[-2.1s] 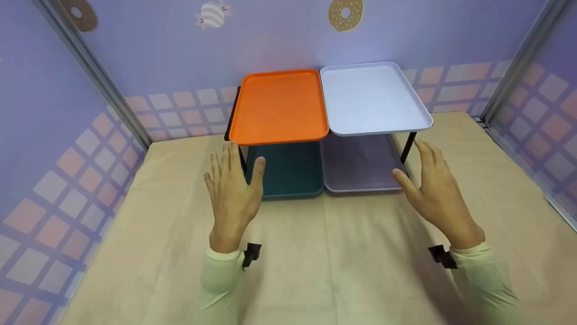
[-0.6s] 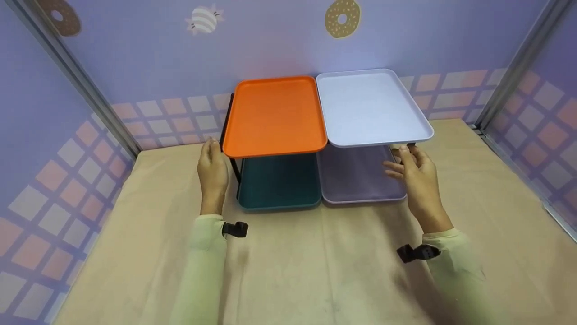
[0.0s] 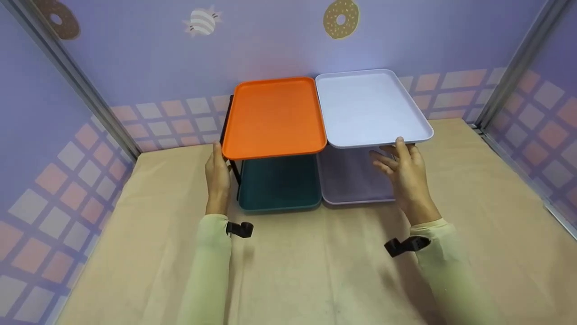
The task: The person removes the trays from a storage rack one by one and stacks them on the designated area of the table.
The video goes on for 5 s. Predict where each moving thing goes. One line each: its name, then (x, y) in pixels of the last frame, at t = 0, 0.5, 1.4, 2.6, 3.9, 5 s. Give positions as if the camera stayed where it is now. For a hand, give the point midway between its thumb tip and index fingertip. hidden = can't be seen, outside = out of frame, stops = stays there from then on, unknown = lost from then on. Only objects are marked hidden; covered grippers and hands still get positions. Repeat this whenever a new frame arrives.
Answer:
white tray: (371, 107) (371, 108) (374, 109) (386, 110) (384, 119) (378, 131)
right hand: (391, 134) (388, 133) (389, 135) (407, 135) (422, 140) (432, 151)

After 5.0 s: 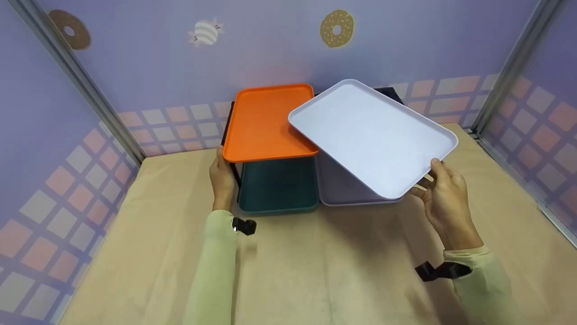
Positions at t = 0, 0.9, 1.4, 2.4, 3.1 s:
white tray: (371, 135) (360, 146) (354, 154) (345, 169) (342, 178)
right hand: (423, 154) (420, 160) (417, 164) (413, 172) (411, 178)

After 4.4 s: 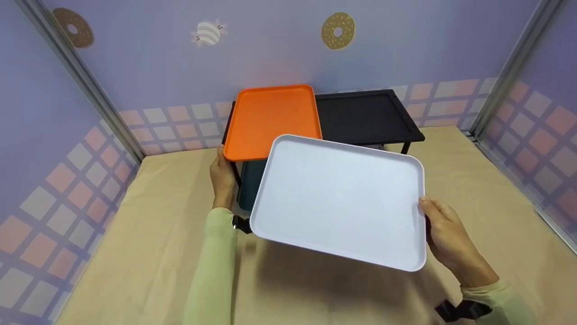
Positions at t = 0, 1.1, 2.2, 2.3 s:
white tray: (340, 199) (337, 221) (337, 232) (337, 233)
right hand: (408, 194) (402, 207) (397, 216) (396, 217)

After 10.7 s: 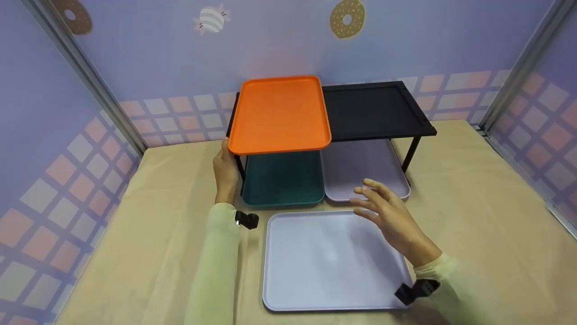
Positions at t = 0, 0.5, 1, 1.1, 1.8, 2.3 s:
orange tray: (280, 114) (280, 114) (280, 114) (280, 113) (283, 115) (292, 118)
right hand: (359, 181) (324, 154) (300, 141) (300, 140) (302, 141) (312, 140)

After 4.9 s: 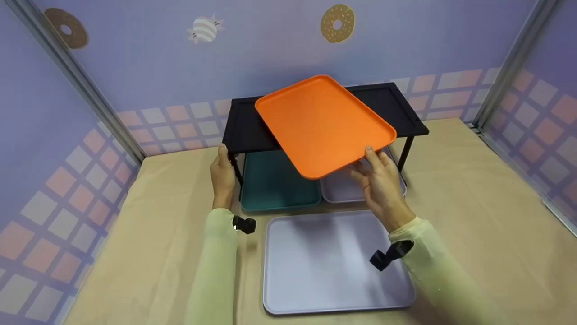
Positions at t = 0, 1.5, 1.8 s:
orange tray: (324, 125) (344, 133) (345, 136)
right hand: (361, 140) (393, 151) (396, 154)

